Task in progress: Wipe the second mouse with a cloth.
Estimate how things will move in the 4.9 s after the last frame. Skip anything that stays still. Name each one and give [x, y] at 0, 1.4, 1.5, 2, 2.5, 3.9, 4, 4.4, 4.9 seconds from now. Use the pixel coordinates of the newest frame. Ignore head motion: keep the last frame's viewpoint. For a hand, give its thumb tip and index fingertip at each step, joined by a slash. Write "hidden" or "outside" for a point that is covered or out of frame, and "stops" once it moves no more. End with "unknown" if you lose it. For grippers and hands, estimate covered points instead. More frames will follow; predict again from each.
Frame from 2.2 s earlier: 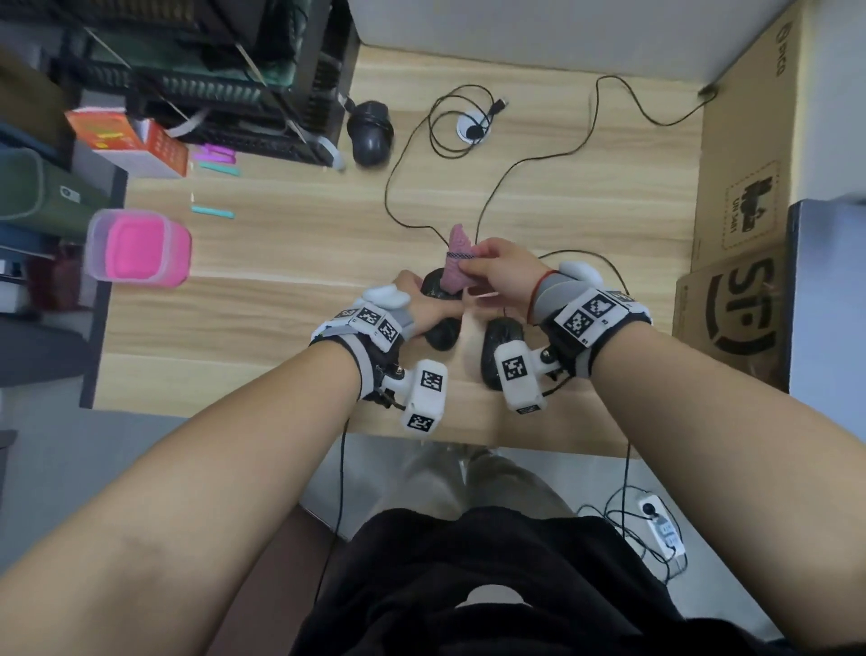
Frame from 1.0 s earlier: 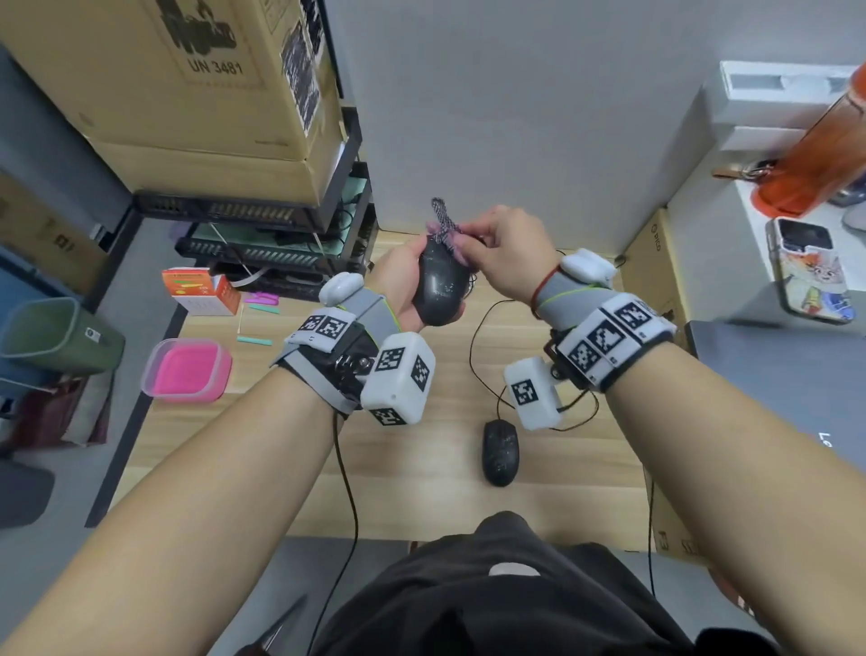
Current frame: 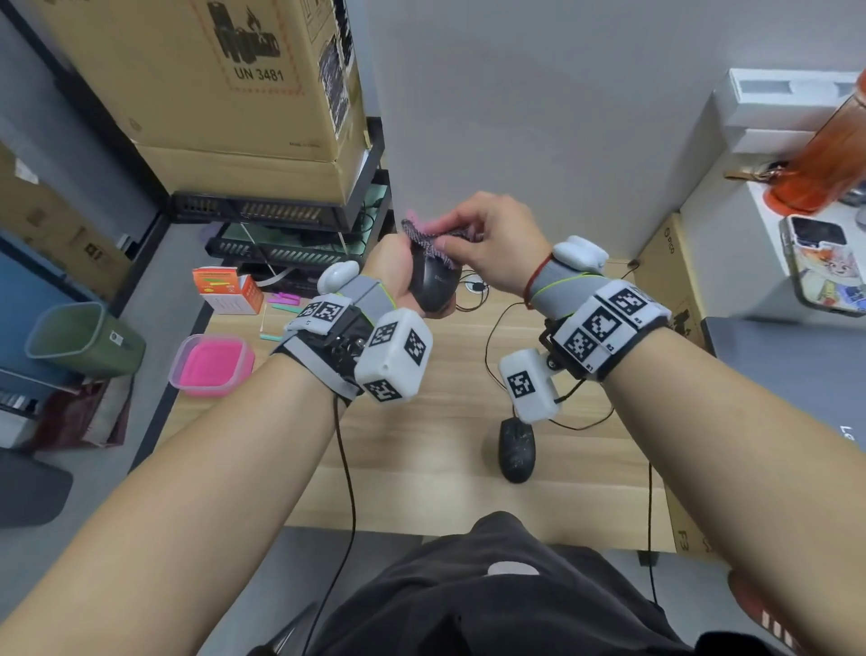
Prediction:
black wired mouse: [433, 275] [417, 268] [425, 271] [420, 277] [431, 285] [427, 276] [435, 275] [433, 271] [437, 255]
small pink-purple cloth: [425, 237] [440, 238] [450, 236] [424, 241] [429, 250] [445, 231] [454, 229] [445, 233] [457, 216]
left hand: [413, 233]/[433, 244] [418, 233]/[441, 243] [422, 235]/[438, 249] [420, 237]/[440, 243] [433, 236]/[463, 243] [425, 175]/[469, 233] [443, 188]/[474, 239] [415, 193]/[465, 232] [422, 201]/[454, 226]
right hand: [438, 240]/[428, 225] [445, 250]/[445, 240] [452, 241]/[452, 227] [428, 247]/[422, 233] [434, 260]/[427, 247] [440, 226]/[443, 219] [449, 224]/[454, 221] [446, 230]/[438, 220] [461, 214]/[458, 209]

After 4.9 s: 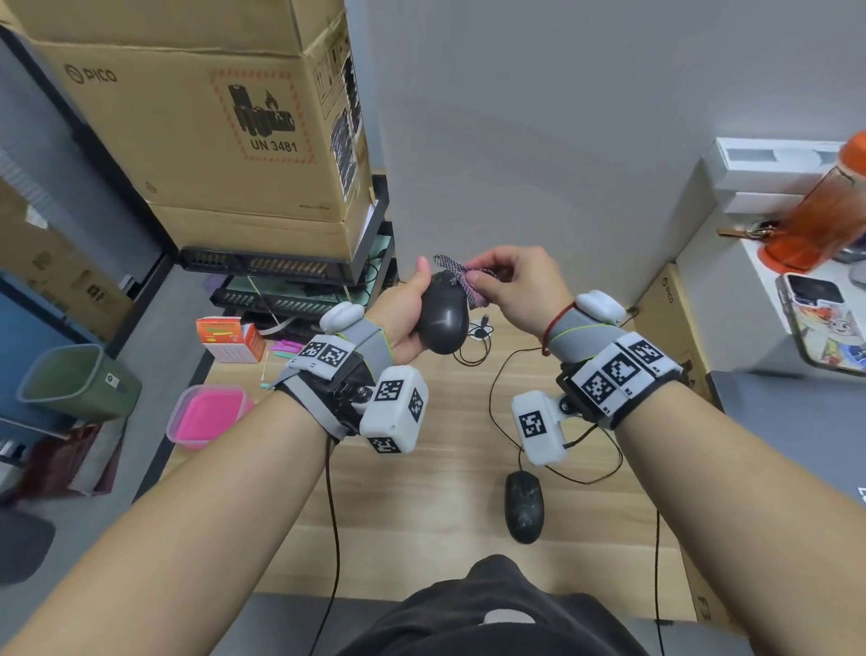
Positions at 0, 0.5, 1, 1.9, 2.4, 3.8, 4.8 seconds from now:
black wired mouse: [444, 314] [434, 328] [425, 310] [431, 321] [447, 315] [429, 292] [419, 293]
small pink-purple cloth: [464, 277] [449, 296] [444, 312] [448, 295] [473, 262] [468, 310] [434, 317]
left hand: [429, 262]/[460, 285] [428, 293]/[453, 294] [419, 286]/[449, 289] [430, 292]/[455, 291] [446, 290]/[464, 287] [420, 274]/[427, 286] [416, 254]/[456, 294]
right hand: [468, 276]/[465, 271] [451, 307]/[455, 291] [444, 324]/[447, 309] [450, 308]/[456, 296] [479, 270]/[482, 269] [459, 319]/[469, 306] [431, 334]/[427, 322]

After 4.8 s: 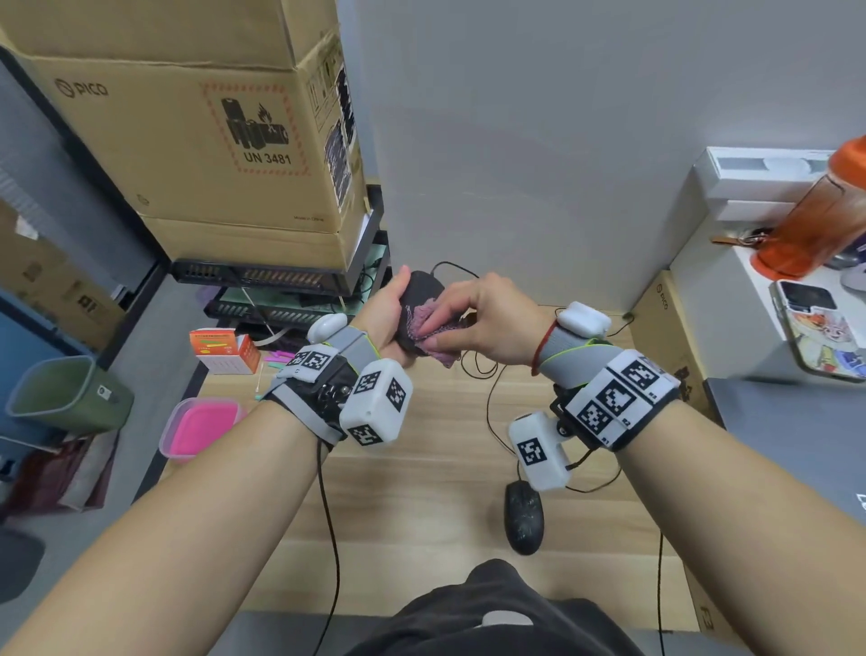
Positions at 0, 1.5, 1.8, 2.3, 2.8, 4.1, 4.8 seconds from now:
black wired mouse: [417, 304] [427, 295] [426, 293] [425, 307] [424, 293] [425, 294] [422, 287]
small pink-purple cloth: [433, 329] [437, 333] [438, 331] [450, 313] [443, 321] [439, 296] [440, 295]
left hand: [414, 265]/[455, 305] [426, 260]/[451, 304] [425, 258]/[448, 287] [417, 258]/[446, 290] [413, 254]/[434, 283] [416, 248]/[460, 278] [409, 241]/[447, 270]
right hand: [429, 346]/[425, 335] [424, 350]/[424, 334] [426, 344]/[425, 327] [438, 323]/[438, 312] [433, 327]/[431, 317] [431, 334]/[432, 316] [430, 319]/[436, 310]

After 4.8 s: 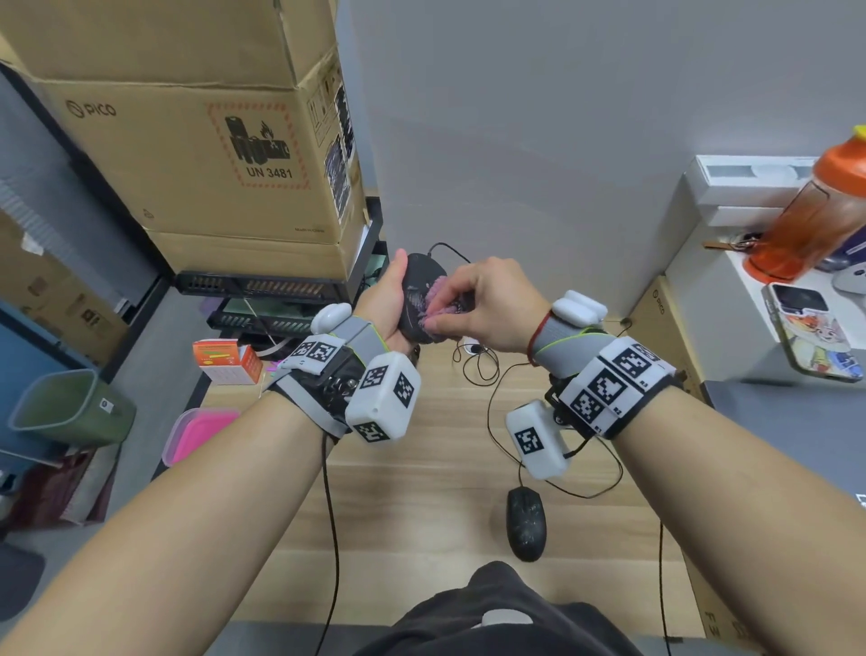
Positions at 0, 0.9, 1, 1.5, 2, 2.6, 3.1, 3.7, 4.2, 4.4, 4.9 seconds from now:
black wired mouse: [419, 295] [427, 300] [426, 300] [426, 277] [425, 307] [416, 291] [438, 294] [456, 302] [447, 313] [452, 312] [464, 301]
small pink-purple cloth: [437, 302] [463, 260] [462, 260] [418, 321] [425, 301] [466, 310] [482, 293] [489, 277] [454, 306] [470, 275] [495, 265]
left hand: [407, 250]/[444, 278] [414, 242]/[455, 272] [414, 240]/[455, 272] [427, 234]/[453, 270] [416, 254]/[451, 285] [398, 249]/[441, 279] [432, 256]/[463, 281] [439, 276]/[468, 284] [446, 280]/[478, 289] [445, 278]/[477, 285] [459, 276]/[466, 280]
right hand: [427, 325]/[433, 317] [454, 263]/[459, 255] [453, 263]/[459, 255] [426, 342]/[424, 329] [421, 315]/[422, 301] [458, 322]/[462, 312] [475, 292]/[478, 285] [480, 278]/[485, 272] [462, 310]/[462, 300] [467, 287]/[470, 281] [489, 263]/[494, 259]

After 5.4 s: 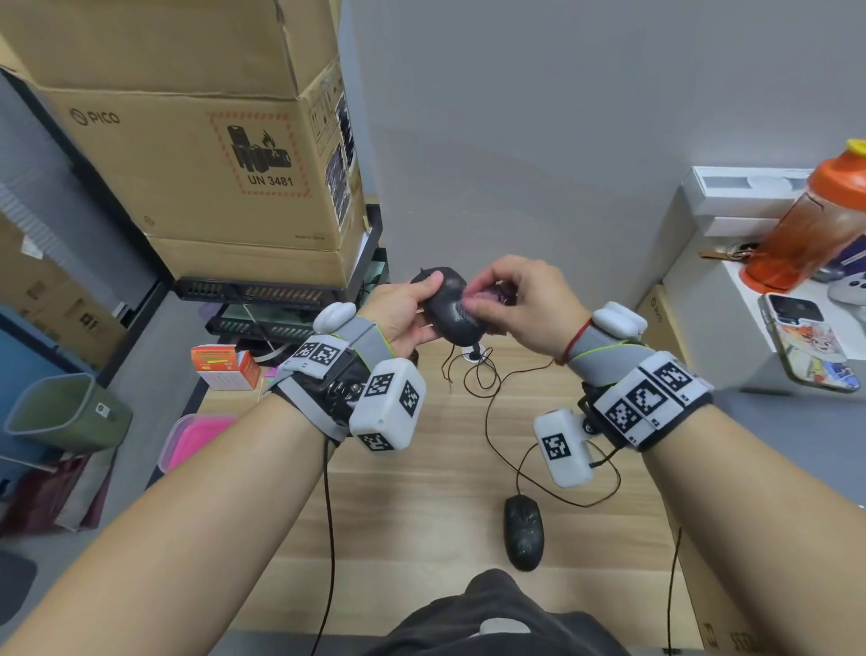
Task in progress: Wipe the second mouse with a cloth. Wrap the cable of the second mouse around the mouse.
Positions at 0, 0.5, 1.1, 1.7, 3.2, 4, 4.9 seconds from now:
black wired mouse: [448, 306] [450, 312] [451, 316] [445, 308] [415, 389] [447, 332] [425, 237]
small pink-purple cloth: [487, 296] [471, 277] [470, 283] [473, 321] [482, 462] [482, 510] [482, 510]
left hand: [445, 282]/[450, 287] [446, 277]/[454, 279] [450, 282]/[465, 273] [459, 288]/[467, 307] [433, 409]/[423, 394] [474, 329]/[465, 337] [439, 204]/[440, 217]
right hand: [465, 304]/[470, 298] [485, 275]/[483, 264] [461, 313]/[459, 292] [475, 352]/[463, 336] [483, 471]/[482, 462] [473, 321]/[472, 311] [453, 262]/[451, 299]

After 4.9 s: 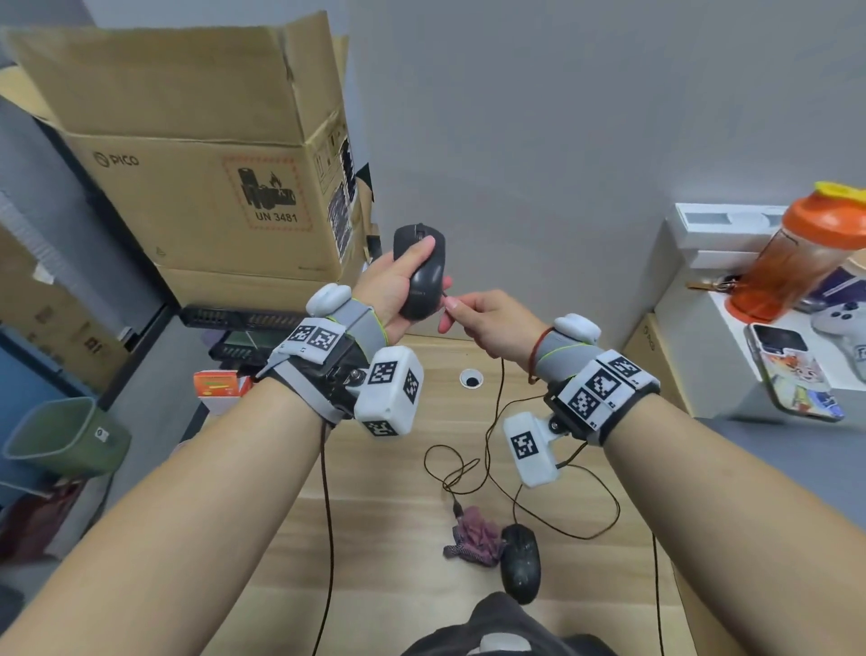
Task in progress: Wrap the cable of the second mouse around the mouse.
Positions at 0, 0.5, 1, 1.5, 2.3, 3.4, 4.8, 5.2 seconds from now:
black wired mouse: [419, 271] [422, 301] [451, 329] [459, 310] [436, 316] [420, 293] [436, 262] [443, 276]
left hand: [432, 241]/[434, 252] [451, 314]/[437, 298] [467, 346]/[430, 292] [461, 313]/[441, 285] [454, 323]/[422, 287] [446, 299]/[406, 269] [426, 248]/[427, 235] [440, 262]/[441, 250]
right hand: [446, 294]/[444, 329] [444, 300]/[451, 314] [446, 281]/[463, 315] [450, 275]/[469, 297] [460, 273]/[468, 295] [442, 317]/[449, 339] [502, 363]/[495, 351] [503, 375]/[501, 382]

